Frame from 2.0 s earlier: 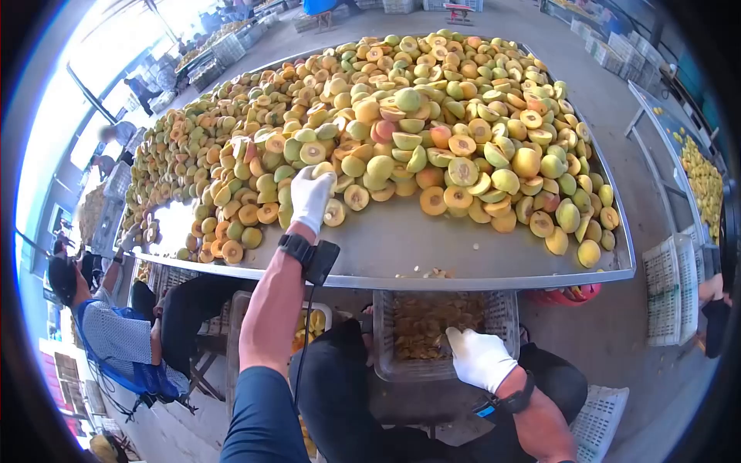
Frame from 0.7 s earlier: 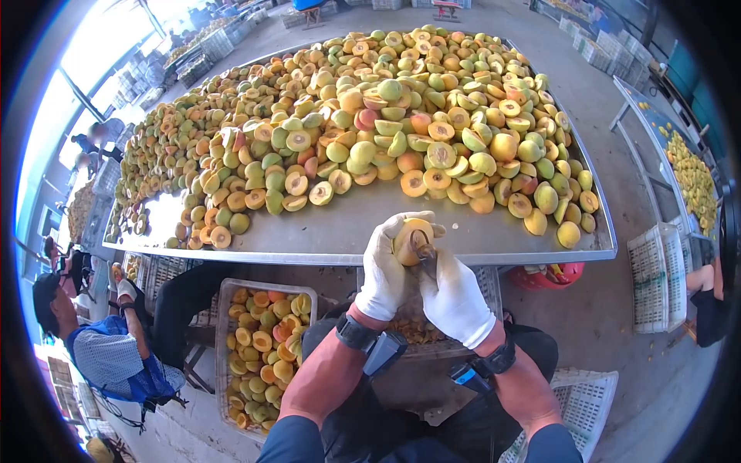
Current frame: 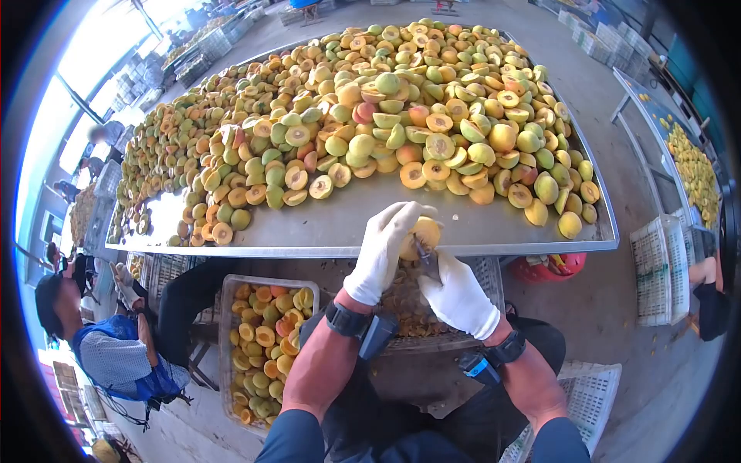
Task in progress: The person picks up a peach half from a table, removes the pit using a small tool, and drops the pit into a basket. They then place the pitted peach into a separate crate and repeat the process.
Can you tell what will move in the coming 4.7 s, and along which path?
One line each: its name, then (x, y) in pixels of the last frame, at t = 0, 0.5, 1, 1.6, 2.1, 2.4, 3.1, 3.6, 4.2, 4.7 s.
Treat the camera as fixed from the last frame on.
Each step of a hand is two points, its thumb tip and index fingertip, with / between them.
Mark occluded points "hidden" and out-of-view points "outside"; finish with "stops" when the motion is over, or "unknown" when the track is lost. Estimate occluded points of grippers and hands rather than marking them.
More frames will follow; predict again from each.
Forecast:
small metal pitting tool: (426, 257) (424, 271) (432, 290) (448, 310) (435, 314) (442, 313) (416, 309) (441, 284) (445, 267) (445, 262)
yellow peach half: (420, 237) (427, 249) (434, 272) (379, 251) (226, 335) hidden hidden hidden hidden hidden
yellow-green peach half: (321, 186) (321, 186) (321, 186) (321, 186) (321, 186) (321, 186) (338, 200) (357, 215) (437, 246) (433, 247)
left hand: (415, 210)/(433, 214) (429, 227)/(436, 236) (445, 256)/(449, 264) (368, 240)/(385, 234) (225, 326)/(224, 335) (237, 322)/(236, 318) (320, 185)/(321, 172) (359, 205)/(361, 215) (429, 249)/(452, 229) (418, 219)/(449, 225)
right hand: (424, 279)/(428, 259) (420, 294)/(418, 291) (438, 315)/(429, 321) (455, 317)/(456, 312) (445, 321)/(444, 314) (448, 319)/(448, 308) (428, 316)/(431, 311) (448, 297)/(448, 285) (444, 283)/(448, 273) (446, 278)/(452, 266)

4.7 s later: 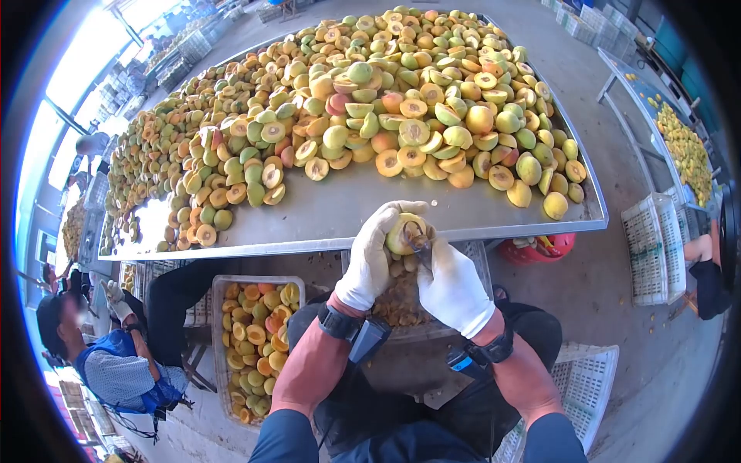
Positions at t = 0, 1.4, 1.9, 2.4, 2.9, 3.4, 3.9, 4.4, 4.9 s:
small metal pitting tool: (421, 249) (411, 275) (411, 277) (420, 285) (447, 269) (438, 273) (430, 285) (425, 277) (412, 256)
yellow-green peach half: (405, 235) (398, 245) (411, 256) (416, 266) (409, 263) (230, 324) hidden hidden hidden
left hand: (388, 207)/(422, 211) (406, 232)/(414, 233) (415, 238)/(421, 255) (426, 252)/(428, 271) (413, 263)/(408, 242) (238, 312)/(221, 310) (239, 292)/(230, 284) (240, 211)/(235, 218) (244, 191)/(245, 197)
right hand: (423, 266)/(429, 253) (410, 309)/(401, 305) (413, 306)/(405, 306) (425, 317)/(417, 322) (449, 281)/(444, 263) (447, 283)/(439, 272) (435, 293)/(428, 279) (265, 427)/(239, 340) (408, 304)/(380, 250)

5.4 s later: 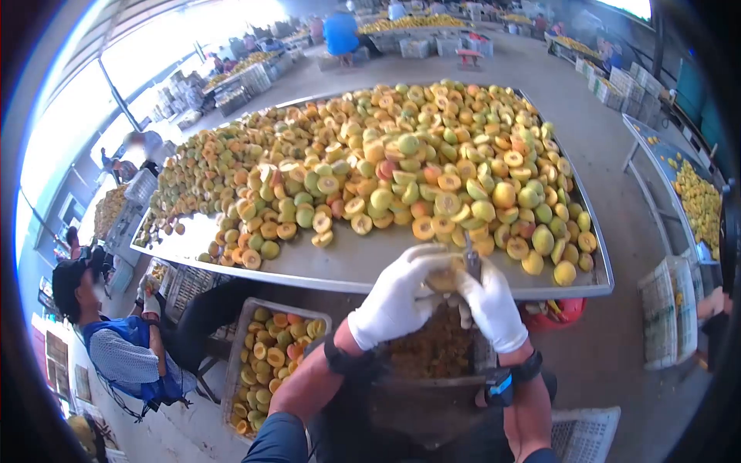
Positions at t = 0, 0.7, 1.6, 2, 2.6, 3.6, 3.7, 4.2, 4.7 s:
small metal pitting tool: (471, 262) (442, 272) (426, 289) (428, 293) (425, 293) (426, 297) (426, 296) (420, 298) (424, 311)
green-skinned peach half: (443, 275) (414, 274) (417, 278) (420, 282) (411, 278) (415, 286) (415, 285) (408, 287) (413, 295)
left hand: (434, 294)/(450, 255) (399, 245)/(420, 268) (404, 258)/(424, 262) (407, 259)/(424, 264) (396, 258)/(419, 250) (402, 267)/(420, 263) (400, 267)/(419, 261) (392, 269)/(411, 265) (404, 274)/(419, 273)
right hand: (456, 273)/(451, 268) (435, 280)/(443, 265) (423, 301)/(432, 295) (424, 308)/(432, 300) (423, 304)/(431, 296) (426, 312)/(432, 279) (426, 313)/(432, 275) (421, 310)/(421, 283) (422, 322)/(427, 299)

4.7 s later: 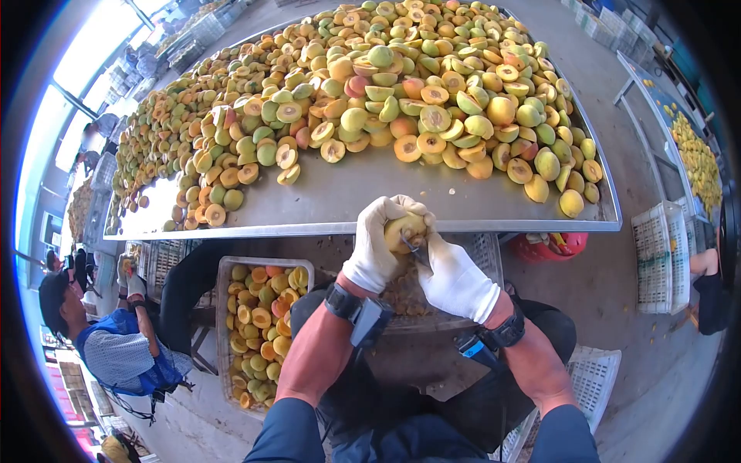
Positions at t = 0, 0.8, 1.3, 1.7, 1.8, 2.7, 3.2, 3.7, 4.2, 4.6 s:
small metal pitting tool: (420, 252) (403, 252) (407, 249) (414, 254) (415, 254) (415, 262) (446, 275) (441, 310) (412, 299) (424, 288)
green-skinned peach half: (405, 234) (399, 221) (409, 218) (419, 227) (420, 224) (411, 240) (311, 294) (275, 389) hidden hidden
left hand: (392, 208)/(411, 206) (389, 196)/(392, 185) (396, 194)/(401, 184) (418, 208)/(426, 201) (414, 203)/(421, 194) (415, 215)/(423, 216) (303, 272)/(316, 262) (277, 386)/(269, 383) (258, 311)/(257, 300) (355, 144)/(343, 115)
right hand: (420, 267)/(423, 236) (396, 265)/(396, 249) (404, 262)/(403, 241) (408, 282)/(401, 275) (405, 269)/(398, 256) (418, 291)/(416, 290) (459, 288)/(457, 272) (451, 324)/(450, 312) (425, 308)/(424, 301) (435, 298)/(433, 293)

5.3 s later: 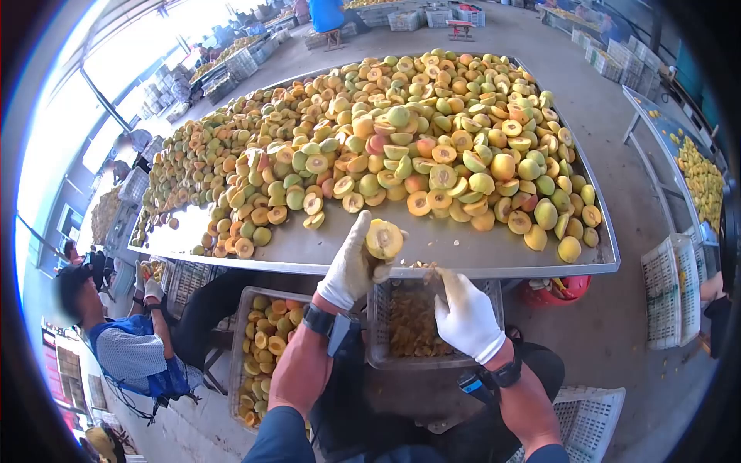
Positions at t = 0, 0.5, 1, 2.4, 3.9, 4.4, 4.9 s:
small metal pitting tool: (437, 284) (424, 274) (420, 279) (414, 297) (439, 324) (438, 322) (431, 329)
pale yellow-green peach half: (383, 240) (413, 261) (411, 266) (419, 279) (288, 421) hidden hidden
left hand: (363, 213)/(400, 233) (396, 239)/(426, 251) (398, 247)/(424, 249) (431, 252)/(438, 271) (289, 419)/(277, 422) (275, 409)/(274, 409) (334, 272)/(331, 268)
right hand: (441, 302)/(439, 276) (419, 290)/(427, 281) (415, 294)/(422, 281) (414, 325)/(412, 327) (440, 329)/(446, 328) (439, 328)/(442, 323) (444, 339)/(438, 333)

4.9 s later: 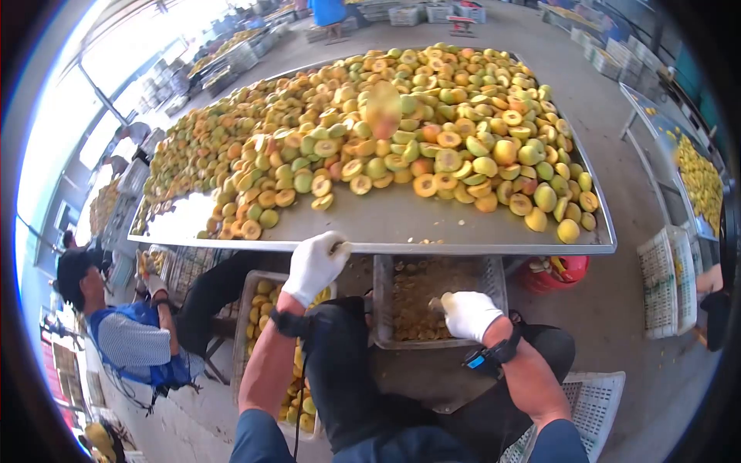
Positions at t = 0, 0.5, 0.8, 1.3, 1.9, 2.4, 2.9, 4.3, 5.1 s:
small metal pitting tool: (439, 304) (462, 300) (453, 296) (432, 261) (426, 251) (422, 255) (422, 273) (417, 270) (421, 277)
orange peach half: (425, 185) (426, 195) (425, 217) (399, 233) (410, 234) (408, 237) (411, 249) (416, 248) (420, 258)
left hand: (346, 246)/(343, 243) (426, 192)/(417, 187) (422, 213)/(412, 211) (393, 229)/(406, 222) (399, 218)/(422, 215) (400, 221)/(417, 219) (418, 230)/(426, 231) (420, 220)/(427, 223) (431, 234)/(439, 238)
right hand: (451, 313)/(445, 308) (471, 313)/(470, 311) (466, 309)/(464, 308) (433, 275)/(437, 262) (427, 264)/(431, 252) (423, 266)/(425, 255) (423, 283)/(426, 269) (413, 286)/(409, 277) (423, 304)/(425, 301)

